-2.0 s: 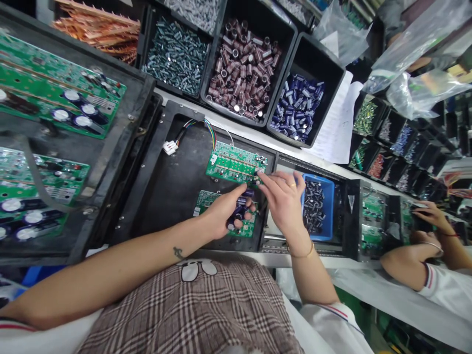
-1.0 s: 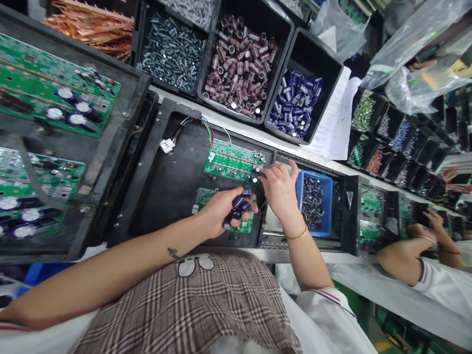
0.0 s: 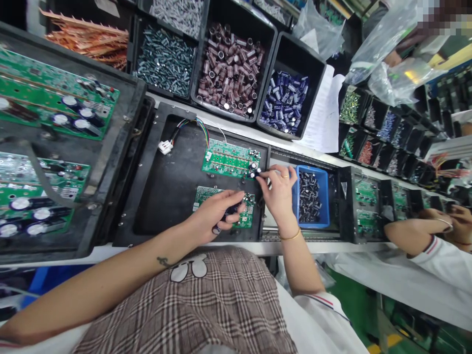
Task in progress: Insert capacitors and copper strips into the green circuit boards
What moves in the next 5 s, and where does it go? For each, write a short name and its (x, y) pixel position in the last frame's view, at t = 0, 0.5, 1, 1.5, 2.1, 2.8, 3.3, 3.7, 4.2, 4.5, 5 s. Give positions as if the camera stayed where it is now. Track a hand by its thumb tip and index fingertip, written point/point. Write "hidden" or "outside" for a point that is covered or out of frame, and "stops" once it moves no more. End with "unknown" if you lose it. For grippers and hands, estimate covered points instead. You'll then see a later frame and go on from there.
handful of blue capacitors: (230, 213) (232, 238) (227, 257) (231, 261) (231, 263) (234, 260) (232, 257) hidden hidden hidden hidden
single blue capacitor: hidden hidden hidden hidden hidden hidden hidden hidden (284, 208) (284, 197) (264, 226)
left hand: (245, 195)/(244, 199) (245, 223)/(252, 222) (244, 242)/(247, 245) (244, 245)/(247, 252) (245, 249)/(245, 252) (245, 250)/(253, 253) (247, 241)/(248, 241) (266, 219)/(259, 237) (264, 100)/(252, 78) (262, 98)/(251, 84) (259, 99)/(247, 91)
right hand: (259, 177)/(259, 178) (251, 215)/(245, 210) (246, 219)/(244, 209) (253, 231)/(247, 225) (247, 239)/(240, 225) (256, 222)/(252, 217) (257, 223)/(251, 218) (268, 235)/(263, 228) (289, 208)/(287, 202) (287, 201)/(286, 193) (267, 234)/(264, 225)

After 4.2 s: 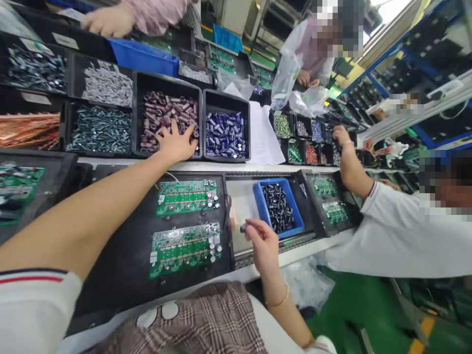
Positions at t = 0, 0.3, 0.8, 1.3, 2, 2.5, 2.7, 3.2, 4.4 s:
single blue capacitor: (243, 228) (234, 220) (230, 254) (221, 250) (218, 249) hidden hidden hidden hidden
handful of brown capacitors: hidden hidden hidden hidden (168, 119) (146, 314) (141, 308) (144, 279) (141, 261)
left hand: (203, 139)/(190, 123) (200, 138)/(191, 128) (197, 140)/(189, 134) (196, 141)/(187, 134) (175, 106)/(187, 116) (169, 266)/(172, 306) (159, 271)/(164, 294) (160, 252)/(177, 246) (152, 232)/(162, 240)
right hand: (246, 227)/(246, 221) (236, 223)/(236, 215) (235, 261)/(231, 252) (227, 261)/(223, 254) (224, 265)/(215, 259) (168, 281)/(157, 276) (173, 277)/(159, 263) (197, 208)/(190, 210) (161, 231)/(151, 228)

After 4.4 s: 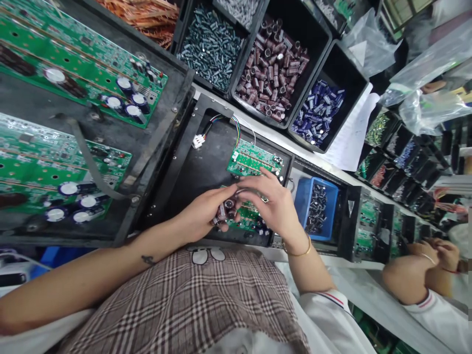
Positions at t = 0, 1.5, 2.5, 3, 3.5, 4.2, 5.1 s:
handful of brown capacitors: (226, 209) (220, 203) (222, 212) (216, 275) (214, 273) (210, 280) (203, 270)
left hand: (240, 188)/(244, 199) (226, 188)/(237, 189) (231, 184)/(234, 209) (241, 255)/(238, 269) (239, 246)/(232, 266) (231, 262)/(234, 259) (217, 239)/(221, 258)
right hand: (247, 190)/(239, 183) (239, 167)/(233, 165) (231, 197)/(226, 182) (251, 233)/(246, 226) (247, 235)/(244, 227) (242, 237)/(234, 229) (230, 247)/(221, 233)

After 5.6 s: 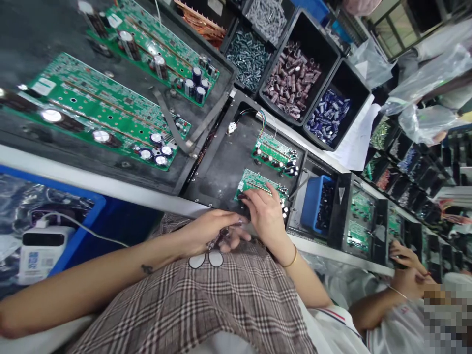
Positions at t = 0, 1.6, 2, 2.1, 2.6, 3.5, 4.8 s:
black tray with two green circuit boards: (359, 220) (350, 216) (335, 202) (334, 201) (315, 197) (259, 164) (259, 164)
left hand: (244, 220)/(248, 225) (304, 114)/(296, 97) (303, 112)/(303, 99) (303, 111)/(303, 99) (307, 106)/(308, 92) unknown
right hand: (245, 200)/(240, 194) (320, 220)/(312, 218) (302, 214)/(295, 210) (299, 214)/(293, 211) (278, 196)/(271, 195) (293, 166)/(285, 163) (288, 170)/(281, 159)

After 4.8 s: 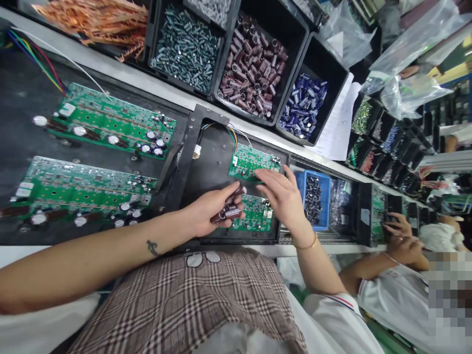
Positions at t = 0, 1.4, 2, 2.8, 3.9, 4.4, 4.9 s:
handful of brown capacitors: (229, 206) (221, 206) (219, 201) (225, 278) (214, 280) (210, 288) hidden
left hand: (243, 183)/(242, 201) (234, 192)/(240, 194) (226, 182)/(232, 193) (248, 258)/(252, 269) (230, 257)/(239, 261) (230, 268)/(239, 261) unknown
right hand: (261, 189)/(252, 178) (239, 172)/(238, 167) (234, 178)/(231, 170) (257, 234)/(251, 226) (245, 236)/(236, 229) (234, 253)/(228, 246) (228, 231)/(221, 228)

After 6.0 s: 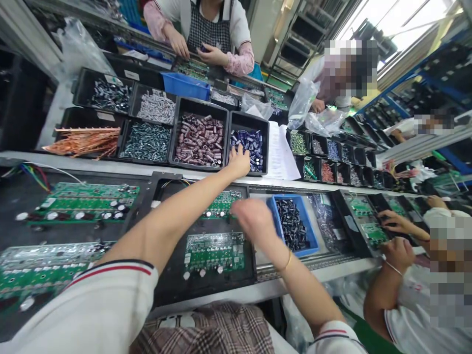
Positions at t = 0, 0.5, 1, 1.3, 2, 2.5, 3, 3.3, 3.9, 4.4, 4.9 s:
handful of blue capacitors: hidden hidden (250, 150) (224, 213) (223, 233) (226, 234) (223, 236) (221, 240) (221, 236) (222, 236) (227, 239)
left hand: (249, 162)/(247, 154) (252, 157)/(252, 152) (255, 138)/(258, 138) (232, 198)/(239, 198) (226, 212)/(230, 225) (233, 222)/(240, 224) (235, 222)/(235, 223) (236, 224)/(237, 223) (230, 222)/(232, 225) (231, 221)/(234, 224) (234, 226)/(240, 229)
right hand: (235, 211)/(230, 211) (253, 171)/(249, 166) (242, 206)/(237, 205) (239, 204)/(236, 204) (233, 208)/(232, 205) (238, 212)/(237, 211) (234, 215)/(233, 211) (238, 226)/(236, 220) (242, 207)/(240, 207) (240, 208)/(238, 206) (245, 216)/(244, 213)

